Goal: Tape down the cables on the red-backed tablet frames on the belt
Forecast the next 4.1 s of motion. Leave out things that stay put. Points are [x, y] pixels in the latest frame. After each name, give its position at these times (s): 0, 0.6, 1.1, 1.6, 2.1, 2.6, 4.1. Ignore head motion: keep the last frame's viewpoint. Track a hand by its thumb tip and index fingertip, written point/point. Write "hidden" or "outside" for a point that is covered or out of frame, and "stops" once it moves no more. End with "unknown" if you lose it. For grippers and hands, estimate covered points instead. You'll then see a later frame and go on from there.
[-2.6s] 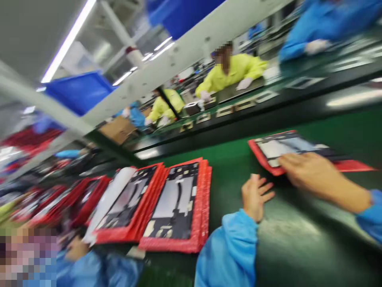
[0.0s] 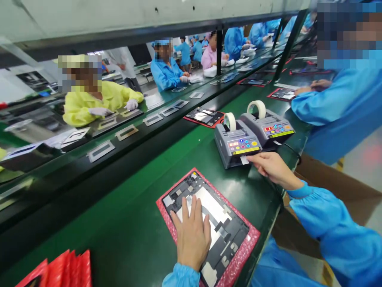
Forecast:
small white tape strip: [244, 160] [215, 202] [214, 204] [215, 203] [211, 201] [211, 202] [213, 199]
left hand: [203, 217]/[200, 199] [210, 225]/[208, 209] [218, 224]/[220, 213] [218, 220]/[218, 206] [218, 219]/[218, 207] [218, 218]/[218, 207] [214, 199]/[214, 212]
right hand: [248, 157]/[256, 164] [223, 202]/[222, 206] [219, 205]/[217, 208] [220, 205]/[215, 207] [210, 200]/[215, 198] [210, 200]/[216, 200] [216, 193]/[215, 198]

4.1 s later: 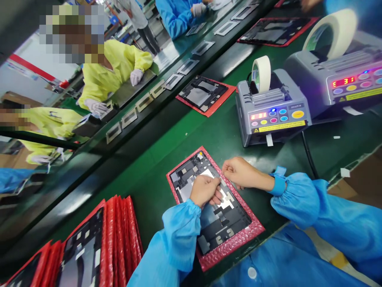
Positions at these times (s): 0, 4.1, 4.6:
red-backed tablet frame: [205, 95] hidden [200, 228]

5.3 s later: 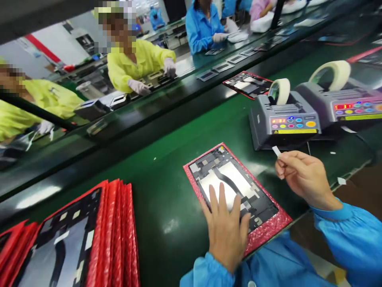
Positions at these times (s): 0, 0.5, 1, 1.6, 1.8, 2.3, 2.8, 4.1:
small white tape strip: [276, 151] [216, 170] [216, 170] hidden hidden hidden hidden hidden
small white tape strip: hidden [286, 142] [286, 142] [286, 142] [284, 142] [257, 173] [241, 184] [240, 184]
left hand: [244, 214]/[238, 196] [234, 189]/[224, 175] [233, 190]/[226, 175] [230, 191]/[226, 174] [221, 194]/[219, 178] [225, 197]/[220, 179] [240, 201]/[241, 192] [241, 198]/[242, 188]
right hand: [280, 156]/[282, 160] [219, 173]/[225, 172] [220, 171]/[225, 169] [301, 143]/[300, 149] [293, 138]/[300, 150] [258, 170]/[261, 178] [245, 185]/[243, 190] [247, 185]/[244, 191]

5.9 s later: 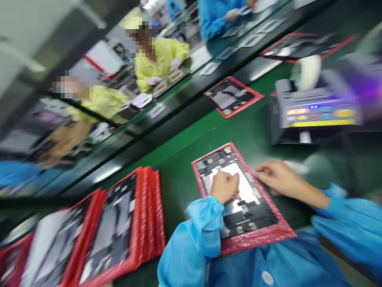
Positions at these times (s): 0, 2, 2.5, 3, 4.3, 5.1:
red-backed tablet frame: [238, 198] [130, 183] stops
red-backed tablet frame: [233, 96] [233, 96] [221, 96] hidden [233, 186] [232, 190]
small white tape strip: [305, 137] [305, 137] [305, 137] [305, 137] [275, 149] [218, 160]
left hand: [236, 176]/[235, 187] [185, 182]/[186, 180] [205, 103]/[206, 108] unknown
right hand: [256, 175]/[260, 179] [227, 170]/[230, 173] [226, 169]/[228, 171] [226, 168]/[228, 170] [277, 154]/[279, 157] [222, 166]/[226, 167]

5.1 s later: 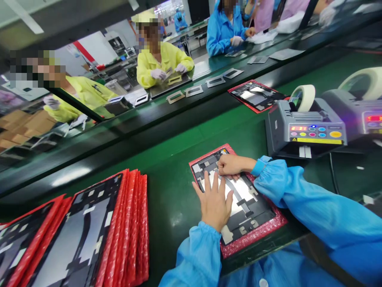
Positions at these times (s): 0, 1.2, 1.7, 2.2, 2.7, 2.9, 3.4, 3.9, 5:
small white tape strip: [305, 151] [290, 166] [250, 187] [249, 190] [250, 185] [248, 186] [249, 185] [247, 185] hidden
left hand: [232, 192]/[226, 178] [227, 199]/[228, 182] [248, 206]/[250, 198] [247, 206]/[251, 197] [249, 203]/[251, 194] [249, 203]/[250, 194] [251, 191]/[247, 206] [252, 192]/[250, 204] [204, 195]/[204, 198]
right hand: [221, 175]/[225, 177] [291, 164]/[296, 173] [253, 188]/[253, 196] [256, 191]/[251, 196] [255, 185]/[249, 185] [251, 185]/[251, 189] [252, 183]/[252, 185] [249, 184]/[250, 187] [247, 194]/[257, 203]

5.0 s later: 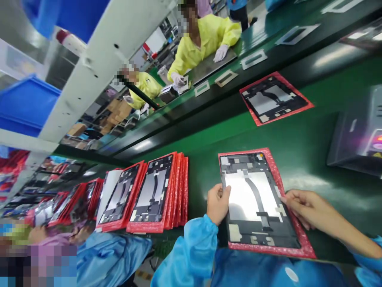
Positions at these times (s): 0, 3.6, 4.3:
red-backed tablet frame: [260, 203] [175, 124] [178, 112]
red-backed tablet frame: [275, 98] [275, 98] [227, 108]
stack of red-backed tablet frames: [160, 195] [176, 130] [182, 114]
left hand: [232, 185]/[232, 188] [166, 141]/[161, 143] [212, 128]/[213, 126]
right hand: [279, 197]/[290, 209] [190, 133]/[190, 125] [248, 118]/[249, 117]

